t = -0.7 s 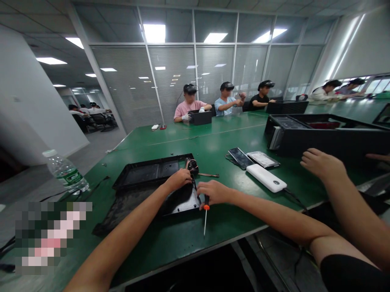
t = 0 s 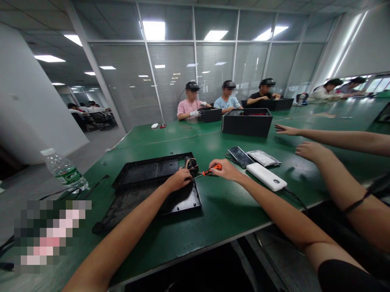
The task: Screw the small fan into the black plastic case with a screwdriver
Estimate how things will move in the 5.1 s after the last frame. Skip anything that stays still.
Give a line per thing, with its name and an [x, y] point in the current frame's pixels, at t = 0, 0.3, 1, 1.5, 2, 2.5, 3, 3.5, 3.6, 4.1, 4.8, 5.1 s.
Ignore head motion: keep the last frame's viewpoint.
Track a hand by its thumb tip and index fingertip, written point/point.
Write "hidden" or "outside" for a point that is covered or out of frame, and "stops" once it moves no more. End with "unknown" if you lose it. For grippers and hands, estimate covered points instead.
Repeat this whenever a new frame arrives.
orange-handled screwdriver: [206, 173] [205, 172] [204, 172] [202, 171] [191, 166] [206, 155] [203, 163] [201, 214] [197, 218] [201, 218] [199, 162] [226, 155]
black plastic case panel with ribbon wires: [157, 170] [157, 170] [157, 170] [157, 170] [157, 170] [157, 170] [157, 170] [157, 170] [157, 170] [156, 169] [138, 186] [152, 202]
black plastic case panel with gold strip: [152, 202] [152, 202] [152, 202] [152, 202] [152, 202] [152, 202] [152, 202] [151, 202] [150, 201] [159, 202] [163, 161] [159, 168]
left hand: [191, 181]/[193, 181] [191, 181]/[193, 180] [190, 182]/[194, 175] [191, 181]/[194, 176] [189, 182]/[193, 176] [190, 180]/[192, 178] [189, 180]/[192, 182] [190, 177]/[192, 178] [188, 181]/[190, 183] [171, 176]/[172, 172] [167, 194]/[164, 192] [171, 221]/[169, 216]
right hand: [212, 170]/[211, 169] [210, 171]/[209, 170] [209, 170]/[207, 170] [206, 168]/[206, 167] [187, 159]/[192, 156] [216, 151]/[215, 154] [204, 179]/[204, 176] [197, 213]/[196, 202] [195, 213]/[196, 204] [203, 215]/[205, 209] [189, 174]/[185, 169] [223, 156]/[222, 158]

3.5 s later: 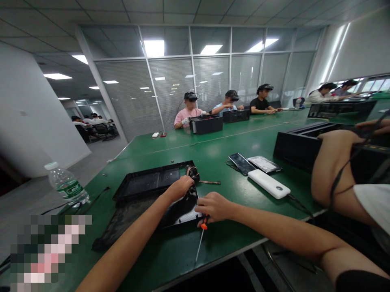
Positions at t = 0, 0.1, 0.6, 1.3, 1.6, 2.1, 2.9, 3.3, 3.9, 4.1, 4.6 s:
orange-handled screwdriver: [204, 226] [200, 231] [204, 230] [200, 171] [227, 163] [211, 216] [206, 221] [206, 221] [207, 220] [205, 176] [202, 171]
black plastic case panel with ribbon wires: [156, 180] [156, 180] [157, 180] [139, 198] [153, 215] [151, 211] [150, 213] stops
black plastic case panel with gold strip: [152, 214] [152, 214] [160, 215] [164, 171] [160, 178] stops
left hand: [191, 186]/[194, 188] [190, 191]/[191, 193] [173, 187]/[173, 182] [168, 207]/[166, 204] [173, 235]/[171, 230] [166, 195]/[169, 198] [189, 186]/[192, 186] [189, 186]/[192, 188] [189, 187]/[192, 189] [187, 188]/[191, 187] [188, 188]/[190, 183]
right hand: [199, 226]/[199, 213] [198, 226]/[199, 216] [206, 228]/[208, 221] [190, 184]/[186, 179] [224, 164]/[223, 166] [205, 217]/[201, 208] [201, 222]/[200, 213] [202, 222]/[200, 213] [203, 222]/[197, 213] [209, 188]/[206, 178] [199, 161]/[203, 166]

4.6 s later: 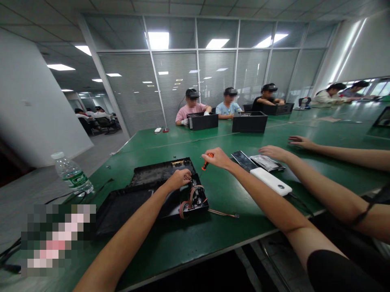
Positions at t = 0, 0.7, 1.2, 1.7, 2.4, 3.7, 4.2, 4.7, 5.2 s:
orange-handled screwdriver: [205, 166] [197, 169] [194, 168] [194, 170] [196, 170] [210, 217] [204, 174] [206, 222] [204, 220]
black plastic case panel with ribbon wires: [153, 205] [153, 205] [153, 205] [153, 205] [153, 205] [161, 203] [160, 169] [159, 172] [159, 172]
black plastic case panel with gold strip: [163, 172] [163, 172] [163, 172] [163, 172] [163, 172] [164, 170] [155, 196] [155, 203] [154, 201]
left hand: [190, 182]/[192, 178] [190, 182]/[194, 178] [190, 183]/[193, 179] [189, 183]/[193, 179] [189, 182]/[194, 177] [169, 178]/[168, 177] [163, 212]/[163, 210] [166, 201]/[170, 196] [183, 183]/[183, 183]
right hand: [202, 157]/[206, 161] [198, 161]/[200, 164] [193, 158]/[197, 162] [192, 159]/[197, 162] [196, 163]/[203, 164] [202, 214]/[208, 208] [202, 169]/[202, 169] [200, 219]/[198, 209] [198, 214]/[196, 207]

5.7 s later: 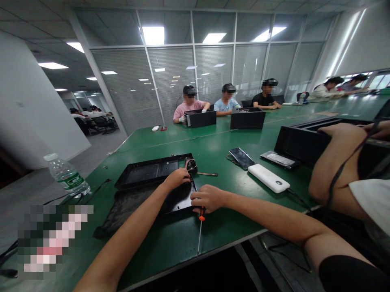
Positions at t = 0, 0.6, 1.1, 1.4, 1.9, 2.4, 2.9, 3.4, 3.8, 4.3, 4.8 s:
orange-handled screwdriver: [202, 218] [202, 216] [203, 216] [202, 216] [201, 192] [205, 171] [203, 173] [198, 172] [187, 169] [192, 169] [208, 153]
right hand: [196, 212]/[195, 206] [196, 214]/[194, 205] [196, 213]/[194, 205] [197, 213]/[194, 206] [199, 193]/[198, 184] [211, 163]/[210, 167] [206, 167]/[205, 170] [199, 164]/[203, 168] [181, 161]/[185, 158] [189, 163]/[199, 163] [217, 162]/[215, 158]

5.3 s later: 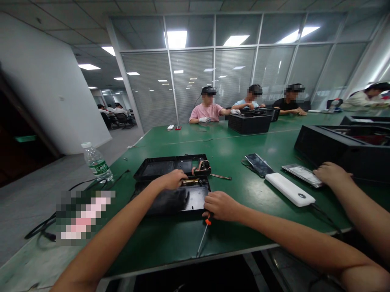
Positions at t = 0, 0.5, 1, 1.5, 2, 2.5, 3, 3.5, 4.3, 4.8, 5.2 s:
orange-handled screwdriver: [208, 221] [220, 217] [221, 174] [228, 217] [221, 223] [221, 223] [221, 215] [223, 165] [216, 173] [213, 173] [206, 171]
black plastic case panel with ribbon wires: [172, 168] [174, 167] [165, 194] [168, 200] stops
black plastic case panel with gold strip: [168, 200] [174, 199] [183, 166] [180, 170] stops
left hand: [182, 184]/[189, 182] [181, 173]/[184, 170] [178, 209]/[180, 207] [176, 219]/[176, 213] [176, 183]/[176, 187] [204, 183]/[205, 184] stops
right hand: [205, 218]/[209, 212] [215, 210]/[221, 208] [220, 172]/[217, 171] [219, 219]/[215, 207] [215, 218]/[218, 209] [214, 217]/[216, 209] [214, 217]/[214, 206] [236, 157]/[230, 162] [225, 161]/[222, 166] [216, 163]/[218, 166] [203, 163]/[204, 160]

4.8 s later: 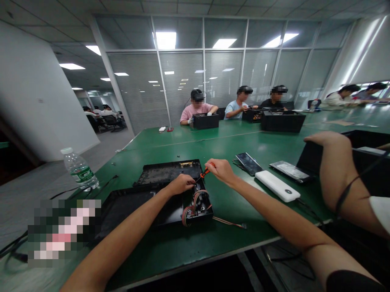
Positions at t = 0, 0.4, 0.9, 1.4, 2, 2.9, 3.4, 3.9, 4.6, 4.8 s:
orange-handled screwdriver: [203, 175] [196, 173] [197, 174] [208, 153] [203, 236] [212, 176] [212, 226] [207, 220] [206, 218] [207, 211]
black plastic case panel with ribbon wires: [156, 208] [156, 208] [156, 208] [156, 208] [157, 210] [162, 171] stops
black plastic case panel with gold strip: [171, 174] [171, 174] [171, 174] [171, 174] [172, 172] [158, 198] [161, 205] [159, 204] stops
left hand: [194, 186]/[196, 186] [193, 186]/[194, 187] [193, 186]/[195, 186] [189, 181]/[190, 181] [174, 181]/[175, 179] [164, 213]/[162, 213] [177, 194]/[180, 191] [184, 185]/[184, 186] [199, 184]/[198, 185] [199, 185]/[197, 187]
right hand: [205, 164]/[207, 168] [192, 166]/[193, 162] [192, 166]/[203, 164] [220, 155]/[219, 156] [199, 232]/[204, 225] [208, 174]/[207, 172] [204, 225]/[203, 217] [201, 216]/[204, 211] [200, 214]/[202, 210] [203, 207]/[199, 200]

